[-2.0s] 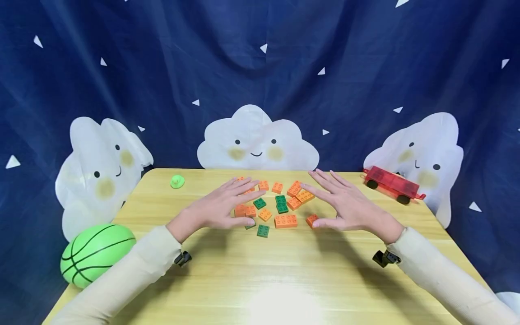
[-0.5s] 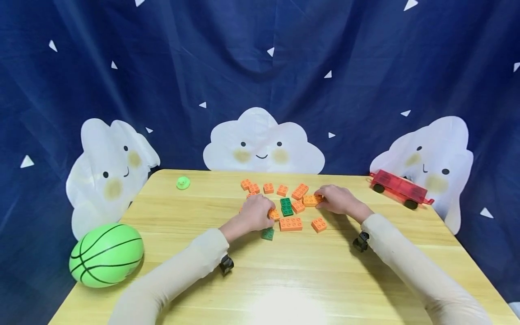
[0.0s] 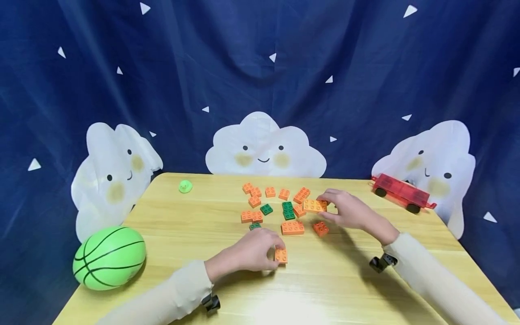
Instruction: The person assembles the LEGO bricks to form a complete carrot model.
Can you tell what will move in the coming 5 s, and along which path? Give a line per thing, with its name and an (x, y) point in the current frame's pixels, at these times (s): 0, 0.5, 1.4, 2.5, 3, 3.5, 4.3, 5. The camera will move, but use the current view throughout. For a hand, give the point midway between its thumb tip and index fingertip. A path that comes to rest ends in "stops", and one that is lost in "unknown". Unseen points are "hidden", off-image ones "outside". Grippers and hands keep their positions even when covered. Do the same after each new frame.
light orange square brick: (281, 256) (282, 263) (284, 268) hidden hidden hidden hidden hidden
light orange long brick: (314, 206) (294, 241) (284, 259) stops
left hand: (281, 258) (283, 259) (282, 267) (282, 267) (283, 266) (282, 267) (281, 266) (293, 225)
right hand: (316, 209) (296, 245) (285, 266) (285, 265) (286, 264) stops

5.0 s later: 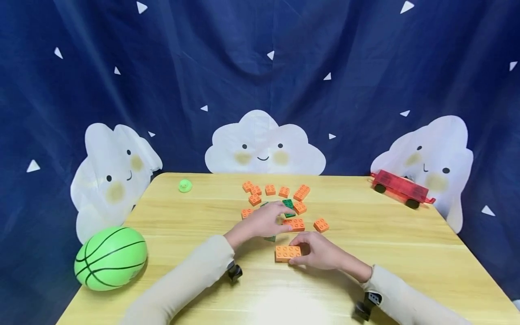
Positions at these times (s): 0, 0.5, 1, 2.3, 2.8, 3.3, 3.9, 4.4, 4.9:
orange long brick: (294, 225) (295, 224) (287, 216) (273, 245) stops
left hand: (294, 223) (297, 226) (291, 220) (281, 252) (282, 253) (282, 254) stops

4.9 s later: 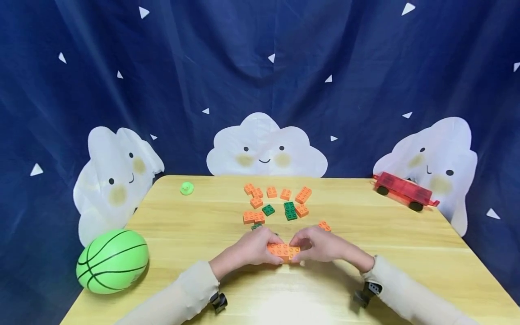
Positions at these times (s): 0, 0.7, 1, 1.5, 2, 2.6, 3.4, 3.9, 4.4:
orange long brick: (303, 195) (303, 195) (303, 196) (304, 199) (308, 197) (305, 232) (301, 247) stops
right hand: (290, 253) (306, 191) (303, 195) (301, 202) (302, 201) (296, 237) (292, 251) (292, 255) (291, 256)

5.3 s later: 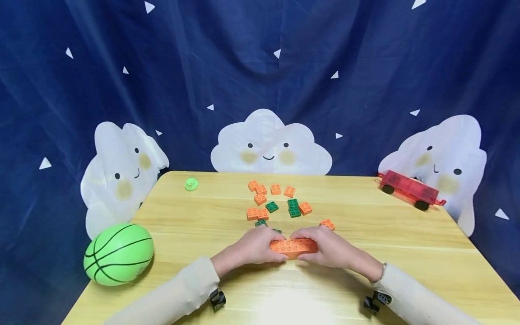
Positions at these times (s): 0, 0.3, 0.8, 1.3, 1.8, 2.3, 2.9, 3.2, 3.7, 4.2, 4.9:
light orange long brick: (292, 256) (291, 255) (292, 255) (285, 251) stops
orange square brick: (252, 214) (252, 214) (252, 214) (252, 214) (253, 214) (259, 211) (272, 231) stops
left hand: (287, 255) (286, 256) (287, 250) (254, 210) (255, 214) (263, 211) (275, 234) (273, 235) stops

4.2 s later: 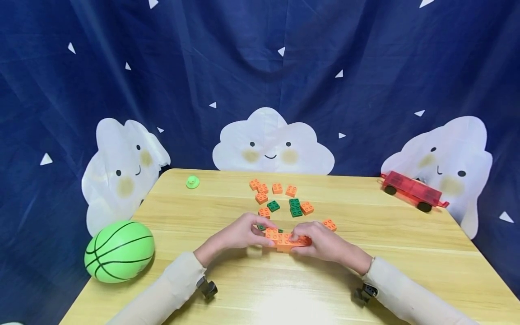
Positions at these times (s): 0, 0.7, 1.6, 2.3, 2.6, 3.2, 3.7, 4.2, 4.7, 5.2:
orange square brick: (330, 225) (330, 225) (330, 225) (330, 225) (329, 225) (328, 226) (327, 226) (320, 228) (311, 236) (310, 237)
left hand: (275, 238) (275, 238) (275, 238) (277, 240) (278, 240) (291, 238) (297, 242) stops
right hand: (291, 251) (291, 251) (291, 250) (291, 251) (297, 236) (327, 230) (329, 234) (321, 237) (314, 245) (313, 247)

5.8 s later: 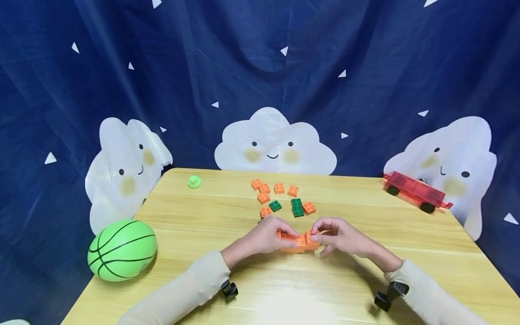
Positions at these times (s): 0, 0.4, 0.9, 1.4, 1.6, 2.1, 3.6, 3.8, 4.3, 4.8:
orange square brick: (266, 212) (266, 212) (266, 212) (266, 212) (266, 212) (266, 212) (267, 214) (266, 212) (273, 209) (287, 233)
left hand: (299, 244) (299, 243) (298, 243) (298, 243) (298, 243) (297, 242) (270, 214) (271, 214) (278, 211) (292, 236)

